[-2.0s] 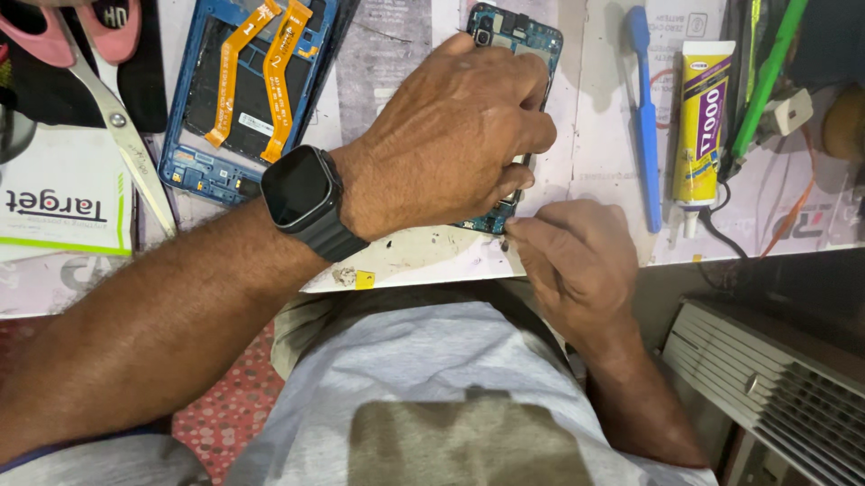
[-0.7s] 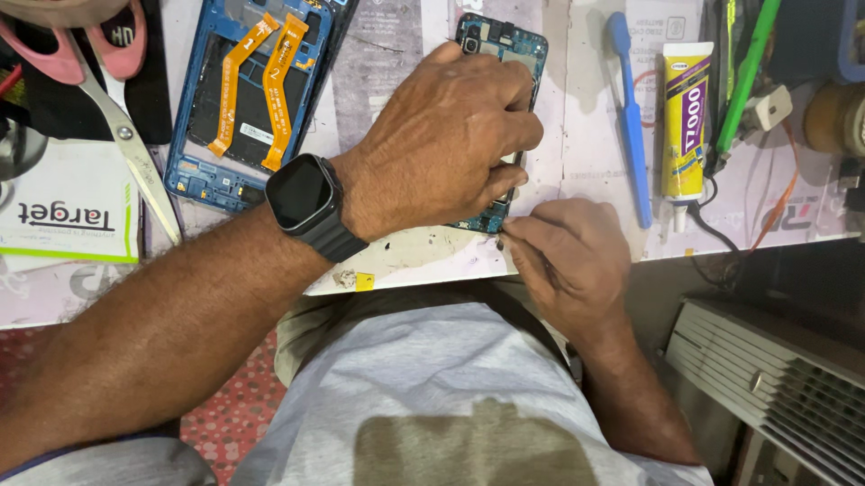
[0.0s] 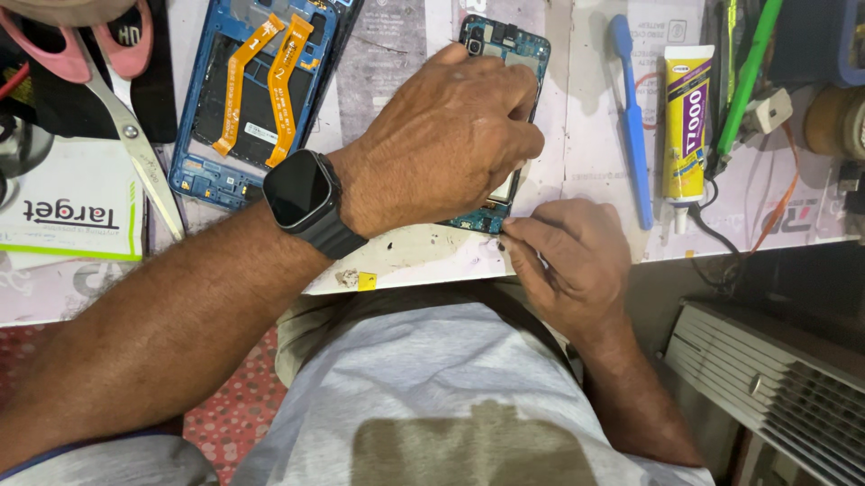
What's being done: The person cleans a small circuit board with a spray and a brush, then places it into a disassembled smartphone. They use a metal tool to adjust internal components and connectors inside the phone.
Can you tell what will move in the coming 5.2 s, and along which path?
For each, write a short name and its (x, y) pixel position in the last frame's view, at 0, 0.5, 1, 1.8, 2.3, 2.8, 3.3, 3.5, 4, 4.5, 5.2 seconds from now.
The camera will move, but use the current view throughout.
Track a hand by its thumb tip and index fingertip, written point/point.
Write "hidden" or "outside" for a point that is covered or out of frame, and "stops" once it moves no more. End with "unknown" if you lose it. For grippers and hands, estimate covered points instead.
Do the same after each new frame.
opened smartphone with white battery: (492, 127) (492, 127) (491, 125) (522, 114) (529, 107) (497, 127) (502, 119) (502, 118) (501, 115) (500, 114) (519, 126)
dark metal tweezers: (715, 81) (715, 81) (715, 81) (715, 81) (715, 81) (760, 91) (664, 272) (648, 277) (637, 229) (692, 221) (542, 177)
left hand: (517, 156)/(505, 161) (517, 157)/(508, 162) (511, 148)/(538, 121) (498, 141)/(525, 122) (514, 135)/(530, 122) (485, 159)/(476, 148) (488, 155)/(472, 143) (489, 158)/(478, 144) (492, 160)/(478, 145) (492, 148)/(485, 127) (533, 161)/(476, 91)
right hand: (508, 241)/(512, 224) (501, 245)/(519, 223) (506, 242)/(528, 216) (801, 204)/(831, 185) (769, 79)/(785, 61) (800, 91)/(793, 80) (645, 277)/(622, 241) (619, 284)/(605, 255) (606, 236)/(608, 224) (673, 222)/(646, 223) (517, 183)/(545, 143)

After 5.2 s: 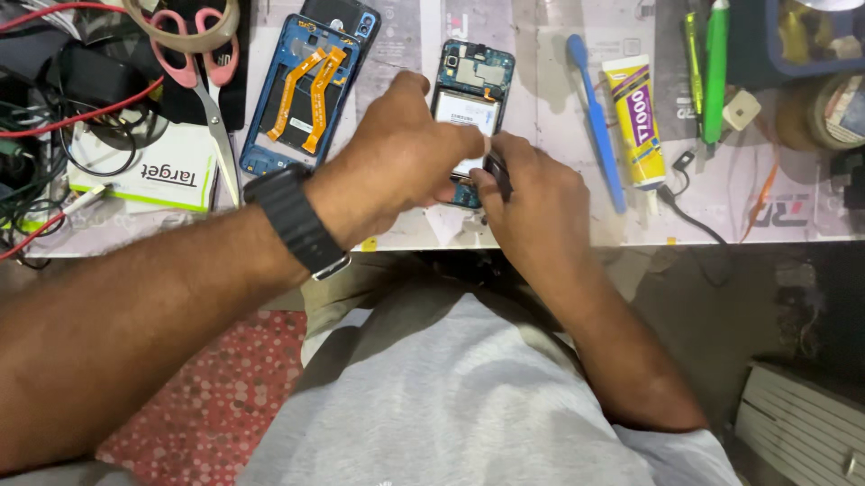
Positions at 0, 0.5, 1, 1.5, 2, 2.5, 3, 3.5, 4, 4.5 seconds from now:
opened smartphone with white battery: (468, 124) (475, 118) (473, 82) (461, 79) (471, 187) (460, 186) (448, 177) (441, 177) (442, 185) (438, 184)
dark metal tweezers: (497, 169) (551, 167) (672, 139) (683, 50) (570, 20) outside outside outside outside outside
left hand: (475, 144)/(440, 105) (475, 115)/(453, 126) (457, 100)/(448, 93) (477, 132)/(473, 111) (466, 151)/(447, 107) (482, 159)/(490, 147) (468, 150)/(474, 143) (469, 143)/(461, 147) (471, 142)/(473, 155) (464, 143)/(471, 149)
right hand: (479, 175)/(495, 141) (485, 173)/(507, 144) (549, 164)/(575, 120) (536, 122)/(541, 116) (529, 162)/(528, 127) (508, 154)/(507, 123) (553, 70)/(539, 67) (501, 118)/(486, 107) (500, 133)/(485, 121) (546, 51)/(508, 65)

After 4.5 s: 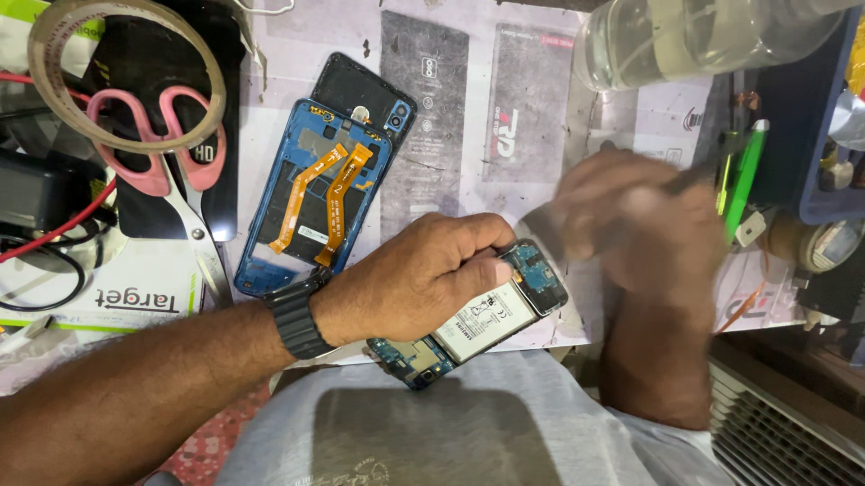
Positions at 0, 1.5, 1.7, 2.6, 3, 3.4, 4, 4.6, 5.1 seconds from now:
opened smartphone with white battery: (469, 312) (480, 298) (481, 298) (481, 303) (481, 303) (478, 306) (472, 304) (467, 308) (477, 293)
dark metal tweezers: (635, 203) (616, 212) (615, 211) (661, 206) (588, 223) (581, 231) (581, 236) (592, 225) (589, 242)
left hand: (507, 271)/(508, 261) (495, 273)/(513, 264) (498, 269)/(523, 252) (498, 273)/(531, 247) (502, 278)/(535, 248) (502, 282)/(523, 265) (480, 280)/(517, 250) (482, 270)/(508, 243) (491, 272)/(495, 237)
right hand: (638, 197)/(585, 199) (556, 267)/(548, 221) (555, 265)/(544, 222) (620, 216)/(598, 215) (548, 244)/(533, 231) (539, 257)/(530, 235) (541, 252)/(530, 238) (532, 235)/(527, 221) (538, 240)/(540, 223)

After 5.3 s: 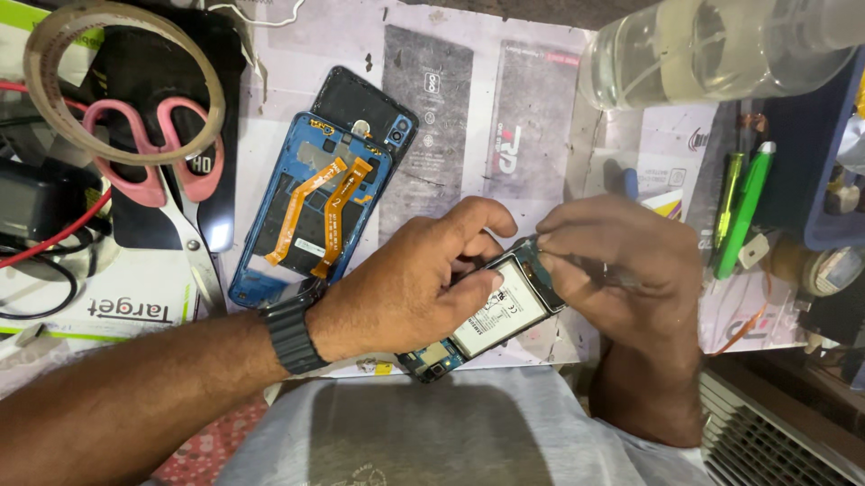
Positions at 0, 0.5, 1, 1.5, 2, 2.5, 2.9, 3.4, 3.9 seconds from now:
opened smartphone with white battery: (484, 306) (470, 311) (467, 310) (467, 310) (466, 310) (462, 307) stops
dark metal tweezers: (597, 267) (581, 275) (572, 278) (570, 277) (567, 277) (562, 278) (560, 281) (557, 283) (552, 283)
left hand: (493, 281)/(508, 237) (491, 268)/(518, 247) (500, 257)/(512, 255) (501, 263)/(506, 257) (498, 257)/(502, 257) (493, 255)/(499, 259) stops
right hand: (547, 264)/(552, 243) (528, 258)/(531, 242) (525, 254)/(531, 239) (523, 251)/(530, 238) (523, 250)/(529, 238) (522, 256)/(528, 240) (520, 257)/(525, 242) (520, 264)/(526, 243) (519, 266)/(526, 245)

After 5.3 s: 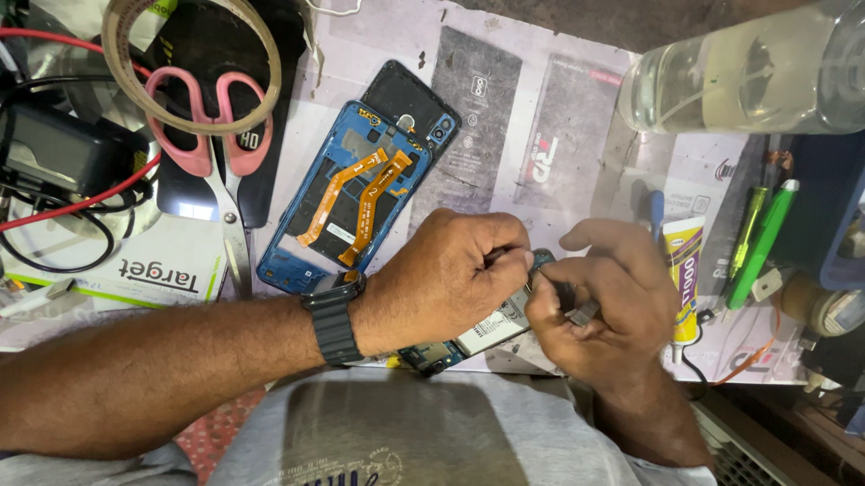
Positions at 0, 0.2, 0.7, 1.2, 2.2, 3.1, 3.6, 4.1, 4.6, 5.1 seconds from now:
opened smartphone with white battery: (487, 309) (485, 309) (484, 302) (481, 305) (488, 302) (488, 302) (484, 302) (481, 305) (474, 312) (472, 324)
dark metal tweezers: (574, 305) (575, 306) (613, 277) (592, 289) (591, 288) (588, 291) (580, 294) (579, 299) (701, 292) (605, 322)
right hand: (542, 279)/(556, 265) (541, 278)/(554, 267) (555, 271)/(564, 259) (543, 266)/(553, 254) (545, 263)/(559, 248) (542, 265)/(558, 254) (541, 270)/(553, 264) (539, 283)/(549, 271) (748, 282)/(660, 268) (528, 311)/(553, 267)

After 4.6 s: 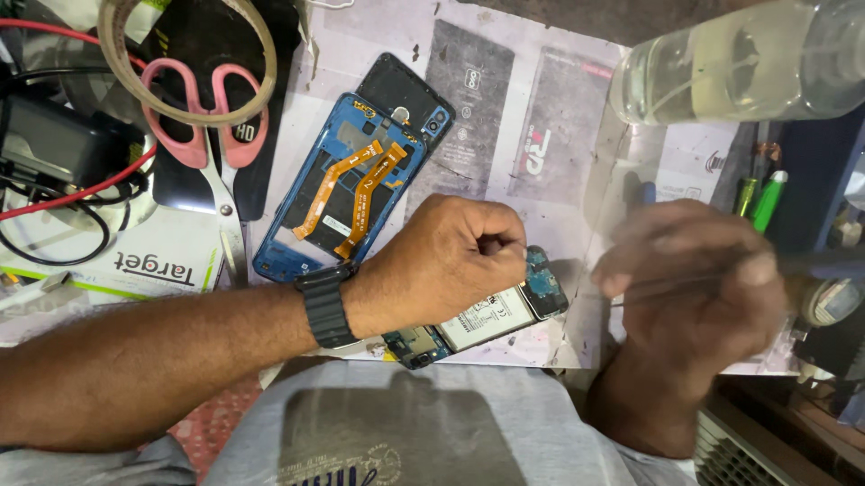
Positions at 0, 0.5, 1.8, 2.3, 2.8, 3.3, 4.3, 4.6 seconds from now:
opened smartphone with white battery: (476, 304) (474, 316) (488, 291) (483, 289) (479, 290) (475, 293) (472, 297) (469, 298)
dark metal tweezers: (703, 279) (607, 312) (574, 268) (567, 267) (564, 268) (561, 271) stops
left hand: (518, 257)/(508, 265) (512, 252)/(512, 262) (506, 236)/(509, 244) (509, 237)/(511, 240) (504, 237)/(520, 229) (507, 240)/(521, 232) (508, 238)/(515, 242) (507, 239)/(512, 249)
right hand: (750, 268)/(661, 256) (530, 303)/(554, 257) (536, 252)/(541, 223) (533, 243)/(542, 226) (535, 241)/(545, 231) (533, 250)/(539, 236) (530, 253)/(541, 244) (526, 258)/(538, 243)

